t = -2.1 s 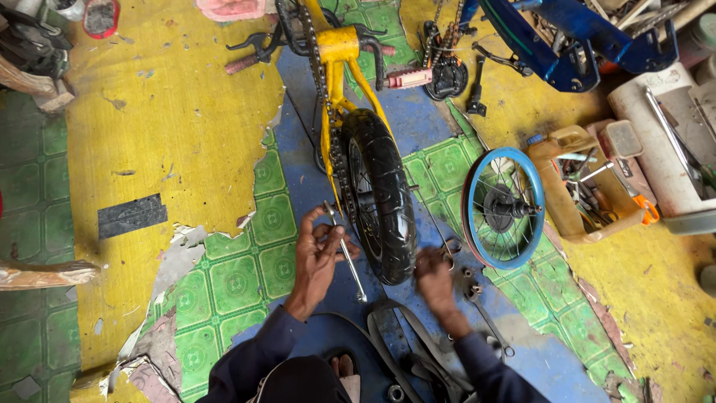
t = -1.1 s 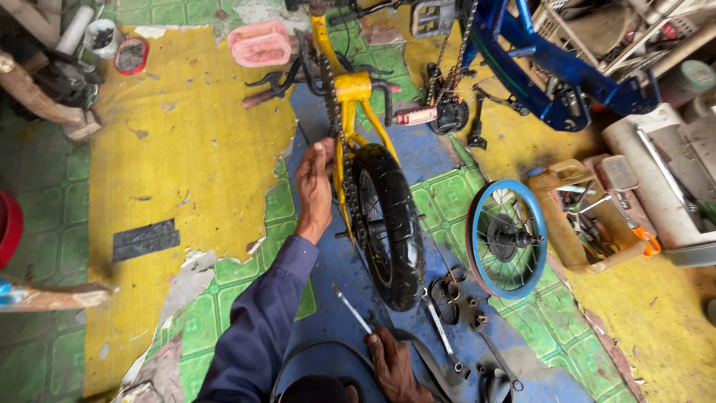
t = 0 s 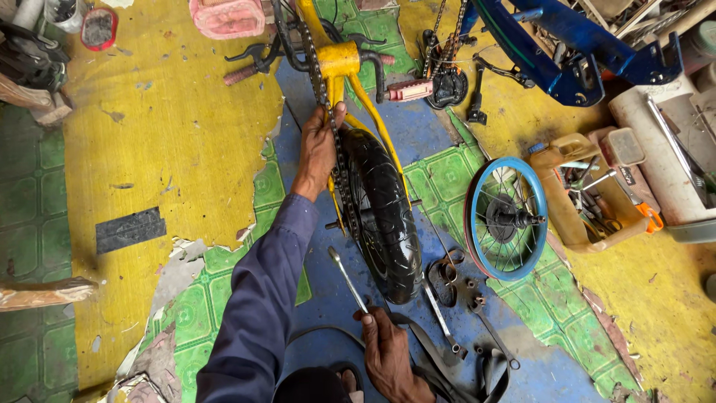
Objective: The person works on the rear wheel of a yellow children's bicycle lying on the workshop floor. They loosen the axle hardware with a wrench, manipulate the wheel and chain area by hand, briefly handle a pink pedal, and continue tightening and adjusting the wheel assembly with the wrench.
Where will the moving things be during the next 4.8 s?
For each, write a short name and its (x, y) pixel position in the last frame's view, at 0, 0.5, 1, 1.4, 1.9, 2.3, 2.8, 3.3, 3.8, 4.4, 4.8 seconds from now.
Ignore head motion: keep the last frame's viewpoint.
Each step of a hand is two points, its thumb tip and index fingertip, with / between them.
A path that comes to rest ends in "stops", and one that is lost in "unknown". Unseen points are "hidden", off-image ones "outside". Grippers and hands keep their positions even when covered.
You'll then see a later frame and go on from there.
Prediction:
silver wrench: (349, 282) (373, 252) (364, 236) (360, 239) (366, 259) (364, 259) (363, 244) (369, 261) (364, 253) (366, 265) (367, 262)
left hand: (341, 106)/(347, 110) (357, 102)/(357, 119) (372, 96)/(371, 103) (365, 100)/(369, 104) (364, 99)/(364, 111) (361, 101)/(364, 111) (362, 103)/(365, 113) (362, 101)/(364, 113) (363, 102)/(365, 117) (363, 103)/(363, 117) (362, 103)/(365, 110)
right hand: (368, 313)/(358, 317) (411, 287)/(406, 265) (410, 273)/(386, 242) (392, 298)/(380, 248) (376, 310)/(379, 278) (369, 295)/(373, 275) (360, 266)/(358, 250) (372, 302)/(373, 279) (365, 279)/(363, 259) (365, 304)/(362, 282) (376, 306)/(376, 287)

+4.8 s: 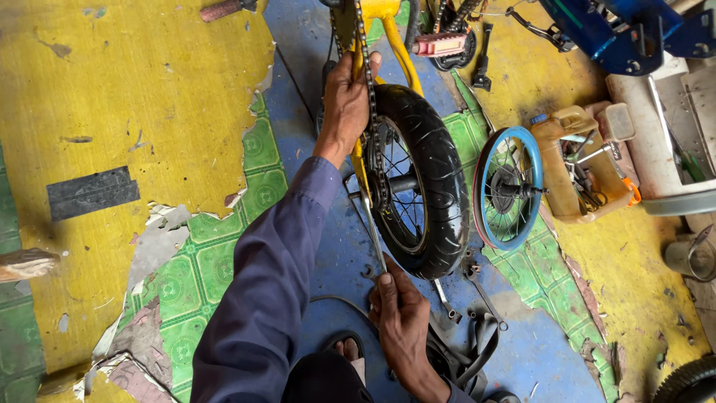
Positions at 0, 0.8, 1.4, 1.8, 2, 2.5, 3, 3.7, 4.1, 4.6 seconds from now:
silver wrench: (374, 233) (361, 219) (366, 238) (367, 235) (369, 237) (367, 234) (357, 222) (363, 245) (367, 239) (364, 233)
right hand: (385, 278)/(381, 258) (363, 247)/(359, 229) (374, 281)/(367, 262) (376, 281)/(367, 261) (383, 280)/(373, 261) (378, 275)/(377, 253) (358, 249)/(355, 230) (372, 288)/(369, 267) (378, 278)/(364, 269) (379, 273)/(366, 263)

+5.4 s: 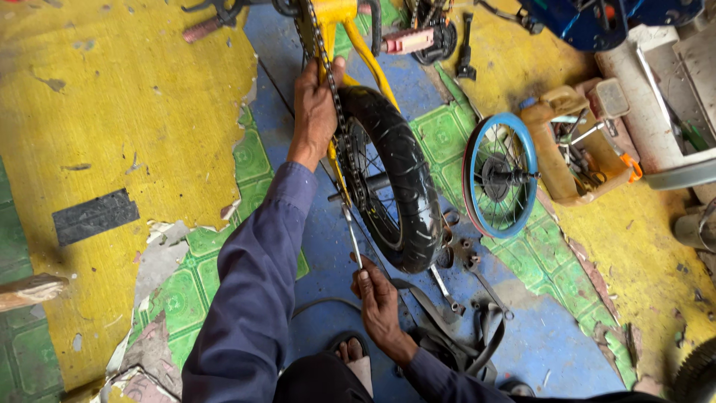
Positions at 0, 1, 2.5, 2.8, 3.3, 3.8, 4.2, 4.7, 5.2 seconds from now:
silver wrench: (352, 237) (356, 231) (359, 234) (362, 233) (351, 220) (357, 238) (359, 234) (359, 230) (352, 237)
right hand: (363, 273)/(353, 254) (372, 270)/(359, 259) (373, 276)/(362, 262) (380, 269)/(369, 254) (355, 245)/(348, 226) (368, 277)/(361, 258) (374, 275)/(366, 254) (365, 260)/(357, 250) (362, 269)/(356, 250)

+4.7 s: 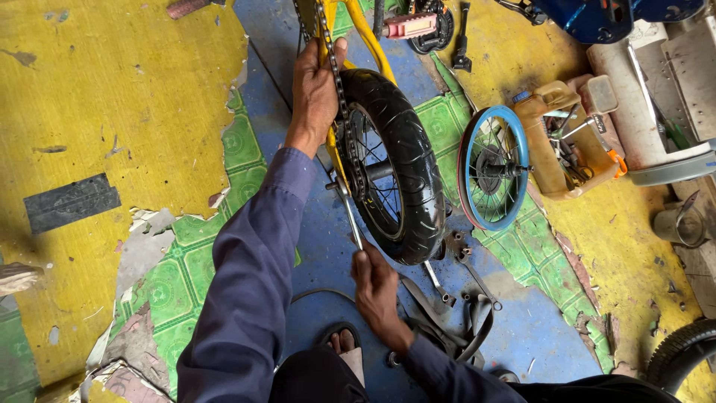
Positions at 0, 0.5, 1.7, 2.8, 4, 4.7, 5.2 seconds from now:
silver wrench: (352, 221) (344, 228) (315, 242) (317, 240) (332, 224) (326, 223) (333, 228)
left hand: (341, 42)/(343, 53) (340, 46)/(343, 48) (303, 46)/(304, 53) (309, 47)/(313, 46) (318, 44)/(323, 44) stops
right hand: (358, 252)/(350, 241) (354, 260)/(348, 241) (333, 281)/(321, 270) (339, 279)/(325, 270) (346, 264)/(337, 249) (338, 262)/(334, 241) (348, 272)/(340, 252)

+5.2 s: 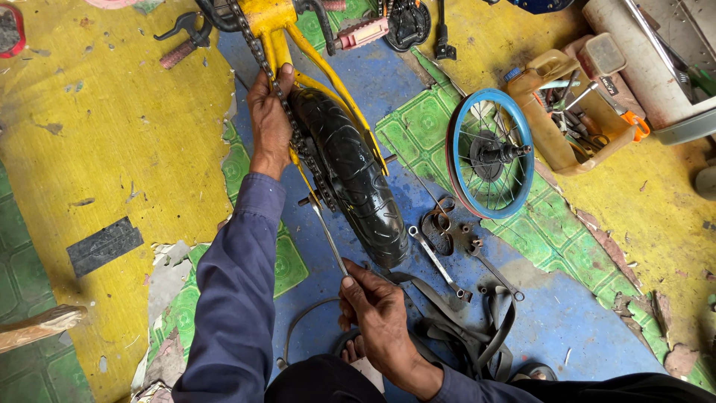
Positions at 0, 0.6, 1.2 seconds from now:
right hand: (346, 280)/(341, 261) (346, 273)/(341, 255) (341, 257)/(334, 241)

